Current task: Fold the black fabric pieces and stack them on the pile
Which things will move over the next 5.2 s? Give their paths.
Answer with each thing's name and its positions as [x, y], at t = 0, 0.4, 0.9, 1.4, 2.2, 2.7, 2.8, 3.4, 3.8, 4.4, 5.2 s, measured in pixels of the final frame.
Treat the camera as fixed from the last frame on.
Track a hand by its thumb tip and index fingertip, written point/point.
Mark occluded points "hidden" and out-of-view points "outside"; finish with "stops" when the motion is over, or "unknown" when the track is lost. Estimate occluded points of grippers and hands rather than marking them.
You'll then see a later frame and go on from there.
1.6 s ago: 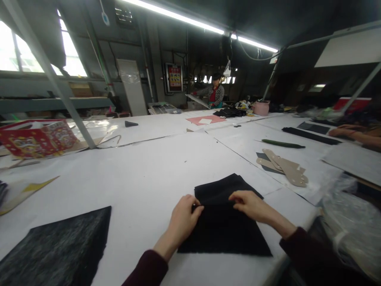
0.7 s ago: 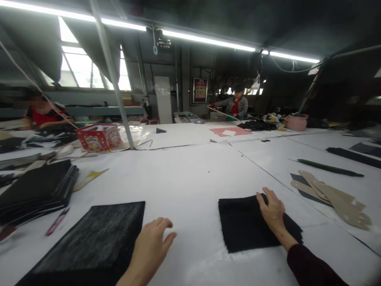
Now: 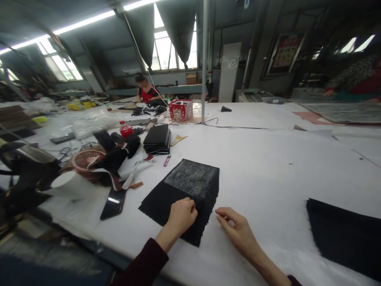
black fabric piece: [182, 197] [181, 195] [168, 206] [147, 224] [265, 275] [257, 272] [256, 270] [251, 260] [251, 259] [248, 256] [256, 277]
right hand: [220, 216]/[216, 214] [205, 212]/[198, 209] [202, 212]/[195, 208] [222, 210]/[214, 211] [261, 235]/[256, 228] [248, 229]/[241, 221] [249, 231]/[241, 222] [247, 233]/[238, 221] [247, 233]/[238, 222] [248, 233]/[238, 222] [259, 242]/[249, 232]

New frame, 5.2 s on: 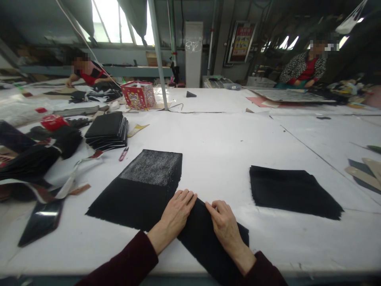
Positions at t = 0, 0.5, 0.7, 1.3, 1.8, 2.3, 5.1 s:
black fabric piece: [208, 240] [211, 242] [211, 243] [211, 240] [211, 239] [212, 238] [290, 191]
left hand: [187, 206]/[198, 196] [192, 210]/[204, 201] [194, 213]/[208, 203] [203, 218]/[218, 211] [210, 221]/[223, 214] [217, 228]/[234, 220] [154, 197]/[157, 200]
right hand: [213, 210]/[205, 205] [223, 220]/[215, 212] [228, 223]/[219, 215] [238, 231]/[229, 222] [244, 235]/[233, 225] [248, 240]/[237, 229] unknown

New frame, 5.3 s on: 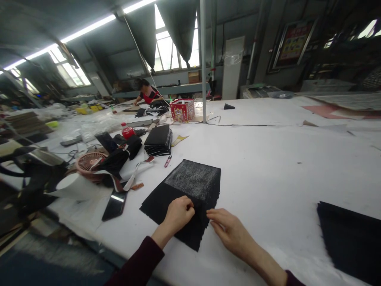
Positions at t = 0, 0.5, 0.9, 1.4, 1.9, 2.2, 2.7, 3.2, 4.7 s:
black fabric piece: [183, 199] [203, 219] [227, 243] outside [258, 274] [258, 266] [255, 255] [253, 253] outside
right hand: [213, 221]/[205, 218] [201, 215]/[196, 215] [203, 216]/[199, 218] [276, 249]/[269, 247] [251, 226]/[246, 221] [251, 229]/[243, 219] [249, 231]/[240, 217] [248, 230]/[240, 219] [265, 253]/[255, 238]

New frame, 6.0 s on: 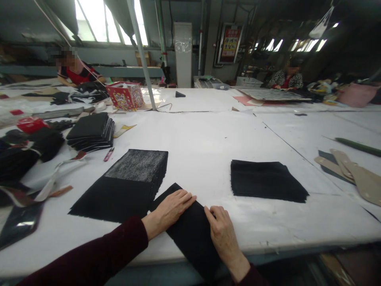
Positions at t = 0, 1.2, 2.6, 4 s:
black fabric piece: [190, 229] [193, 229] [241, 205] [245, 172]
left hand: [186, 206]/[198, 199] [197, 217]/[213, 212] [225, 189]/[224, 193] [139, 191]/[141, 194]
right hand: [212, 216]/[204, 208] [221, 227]/[213, 218] [265, 208]/[257, 202] unknown

